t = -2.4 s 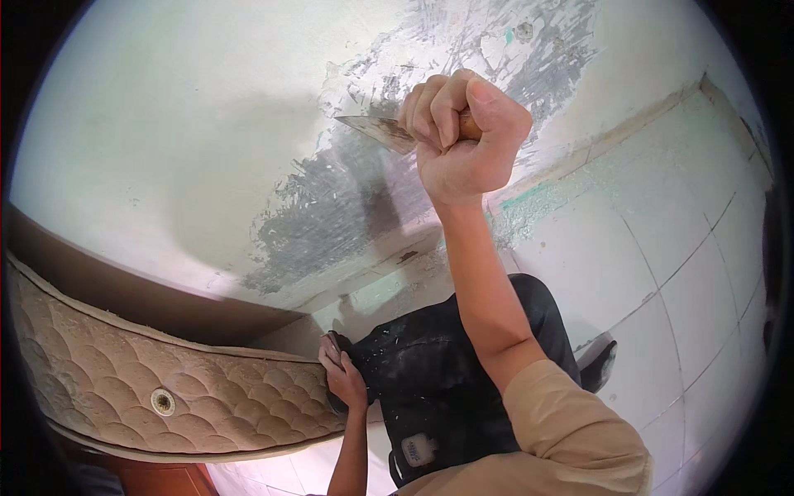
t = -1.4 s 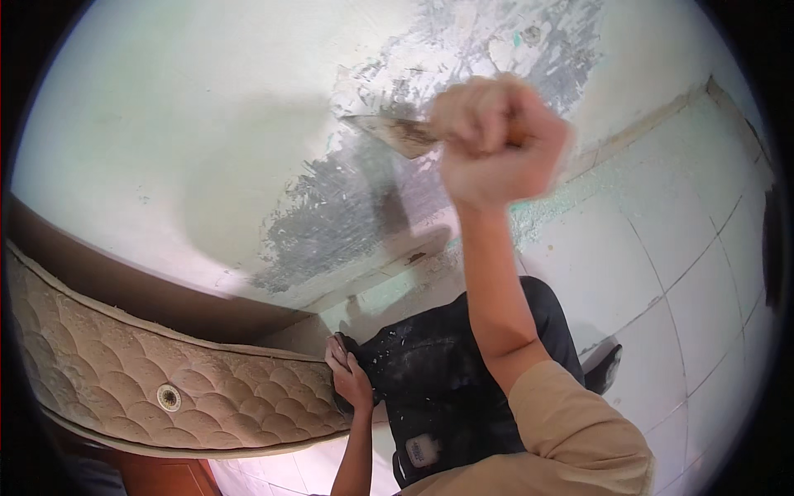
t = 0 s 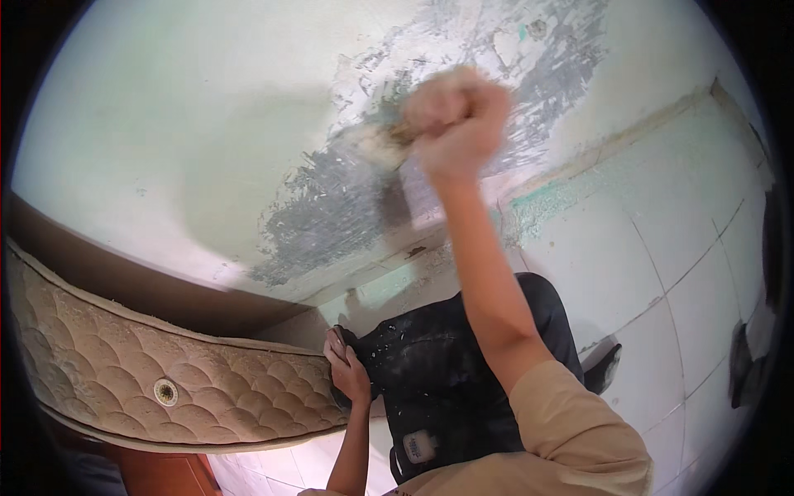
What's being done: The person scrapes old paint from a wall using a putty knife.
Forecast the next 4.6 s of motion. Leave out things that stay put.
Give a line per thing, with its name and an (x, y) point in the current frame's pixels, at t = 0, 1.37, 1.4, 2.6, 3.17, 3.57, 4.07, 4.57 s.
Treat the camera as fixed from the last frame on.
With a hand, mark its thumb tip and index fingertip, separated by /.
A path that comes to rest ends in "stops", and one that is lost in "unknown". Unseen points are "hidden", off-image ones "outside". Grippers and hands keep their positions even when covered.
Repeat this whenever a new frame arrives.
wooden-handled putty knife: (392, 140) (367, 152) (371, 136) (392, 135) (389, 137) (392, 134) (393, 138) (413, 134)
right hand: (504, 77)/(480, 124) (488, 77)/(463, 122) (502, 75)/(475, 123) (503, 71)/(474, 121) (496, 83)/(468, 134) (510, 84)/(483, 133) (530, 77)/(488, 127) (483, 77)/(470, 135)

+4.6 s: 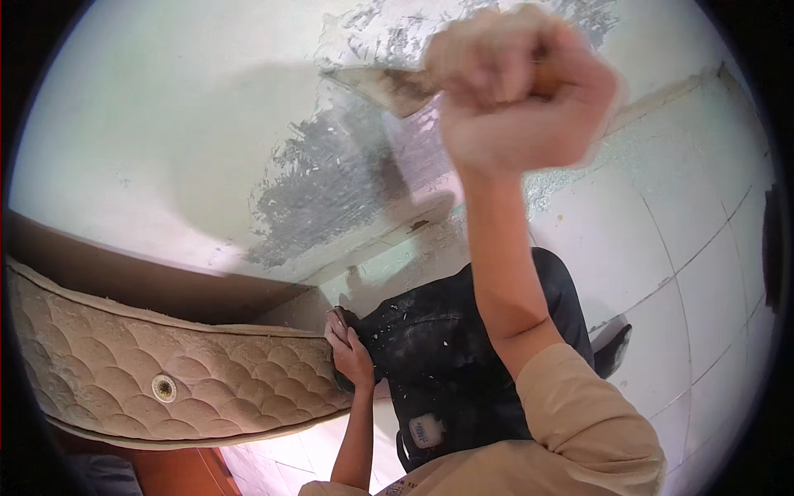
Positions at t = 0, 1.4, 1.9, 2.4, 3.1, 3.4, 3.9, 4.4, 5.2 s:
wooden-handled putty knife: (411, 88) (414, 83) (366, 102) (381, 88) (365, 102) (355, 103) (422, 83) (354, 103) (347, 110)
right hand: (493, 23)/(479, 89) (485, 32)/(458, 96) (468, 33)/(443, 97) (483, 35)/(431, 91) (472, 40)/(443, 102) (433, 43)/(420, 107) (486, 53)/(489, 118) (436, 43)/(437, 106) (423, 61)/(430, 122)

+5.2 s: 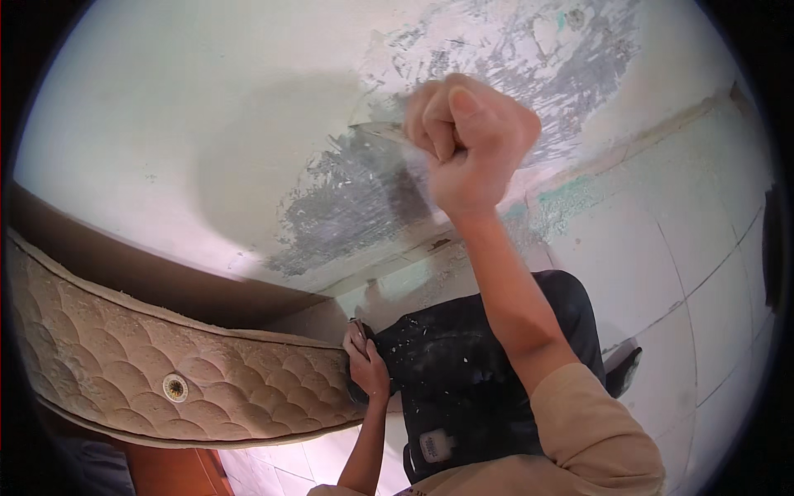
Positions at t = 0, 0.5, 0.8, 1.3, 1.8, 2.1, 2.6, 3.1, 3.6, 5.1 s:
wooden-handled putty knife: (398, 133) (410, 128) (380, 135) (378, 141) (414, 123) (397, 132) (367, 148) (376, 138) (418, 136) (496, 130)
folded reddish-brown sandpaper: (360, 331) (359, 334) (362, 336) (358, 333) (359, 331) (358, 333) (358, 335) (355, 334) (359, 337) (483, 267)
left hand: (369, 343)/(351, 332) (368, 345)/(349, 336) (369, 344)/(351, 335) (369, 343)/(350, 332) (369, 343)/(350, 332) (369, 343)/(351, 333) (368, 344)/(351, 333) (368, 342)/(349, 332) (369, 343)/(350, 333) (475, 288)/(472, 258)
right hand: (475, 93)/(474, 150) (464, 96)/(438, 150) (435, 111)/(433, 162) (478, 93)/(449, 150) (469, 83)/(445, 140) (456, 95)/(442, 156) (429, 105)/(431, 157) (471, 92)/(450, 145) (520, 82)/(487, 159) (695, 128)/(616, 179)

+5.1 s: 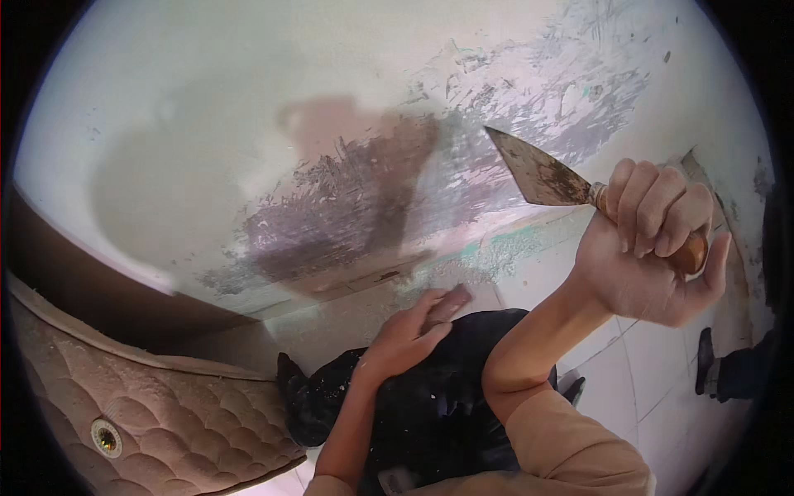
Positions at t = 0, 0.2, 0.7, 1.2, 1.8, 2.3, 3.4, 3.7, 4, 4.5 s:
wooden-handled putty knife: (573, 188) (560, 175) (476, 221) (385, 276) (491, 317) (539, 182) (520, 152) (509, 153) (507, 130) (494, 113)
folded reddish-brown sandpaper: (449, 304) (496, 285) (474, 282) (443, 279) (449, 269) (442, 258) (459, 277) (457, 279) (456, 280) (465, 283)
left hand: (441, 324)/(436, 294) (488, 308)/(487, 281) (474, 298)/(471, 278) (445, 274)/(472, 268) (467, 287)/(461, 264) (450, 269)/(443, 266) (470, 290)/(465, 287) (468, 290)/(463, 288) (467, 293)/(464, 290) (471, 296)/(468, 290)
right hand: (721, 231)/(668, 251) (707, 213)/(645, 204) (544, 83)/(511, 109) (369, 184)/(382, 199) (514, 346)/(510, 340) (541, 247)/(548, 204) (515, 209)/(523, 163) (507, 217)/(519, 170) (512, 185)/(520, 139) (493, 182)/(502, 139)

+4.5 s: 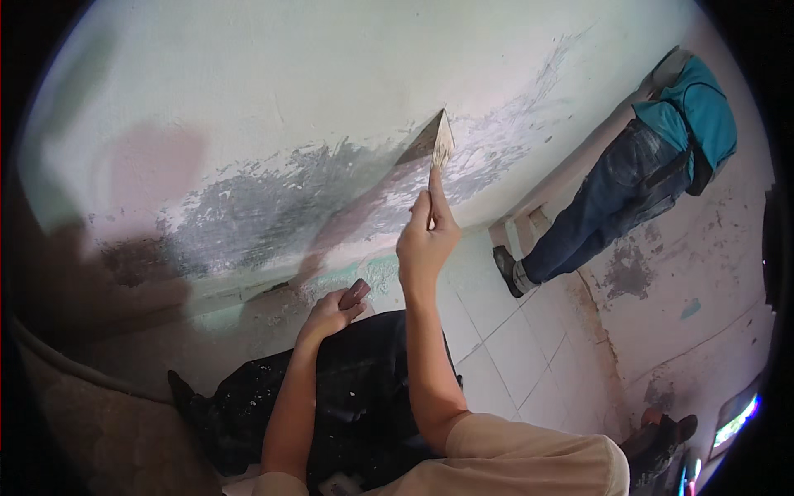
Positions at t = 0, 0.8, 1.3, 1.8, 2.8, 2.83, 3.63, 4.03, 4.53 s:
wooden-handled putty knife: (440, 154) (453, 157) (449, 166) (448, 146) (452, 147) (458, 147) (460, 150) (455, 156) (447, 145)
right hand: (428, 198)/(438, 172) (441, 201)/(453, 174) (438, 206)/(447, 180) (434, 192)/(444, 165) (445, 197)/(451, 169) (446, 195)/(452, 167) (453, 196)/(459, 168) (447, 201)/(454, 175) (431, 190)/(441, 164)

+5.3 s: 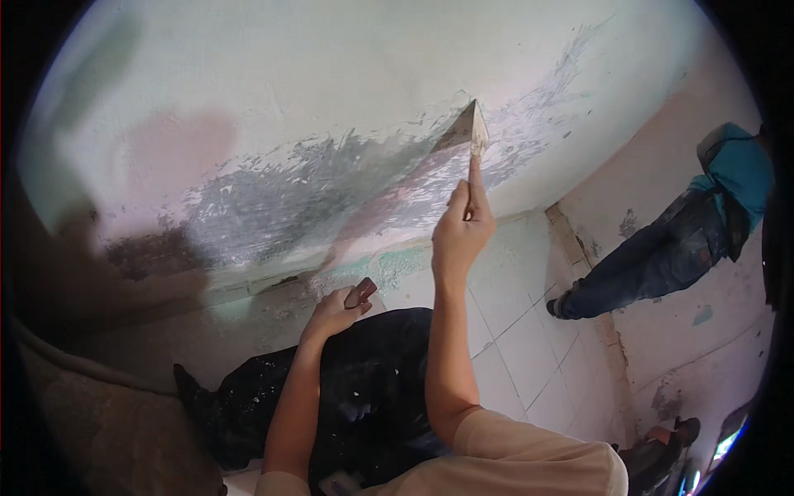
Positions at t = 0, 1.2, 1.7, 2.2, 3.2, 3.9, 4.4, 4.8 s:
wooden-handled putty knife: (478, 144) (454, 339) (479, 352) (466, 352) (458, 338) (524, 338) (519, 320) (438, 270)
folded reddish-brown sandpaper: (361, 293) (332, 300) (320, 306) (324, 312) (326, 308) (333, 308) (350, 307) (372, 308)
left hand: (367, 305)/(358, 299) (337, 317)/(326, 303) (325, 324)/(314, 314) (337, 328)/(321, 324) (338, 330)/(317, 320) (341, 330)/(322, 321) (348, 325)/(335, 310) (363, 325)/(353, 313)
right hand: (462, 186)/(474, 159) (463, 341)/(467, 337) (492, 341)/(506, 323) (460, 355)/(469, 341) (441, 350)/(443, 343) (535, 323)/(533, 315) (528, 297)/(529, 282) (500, 232)/(462, 249)

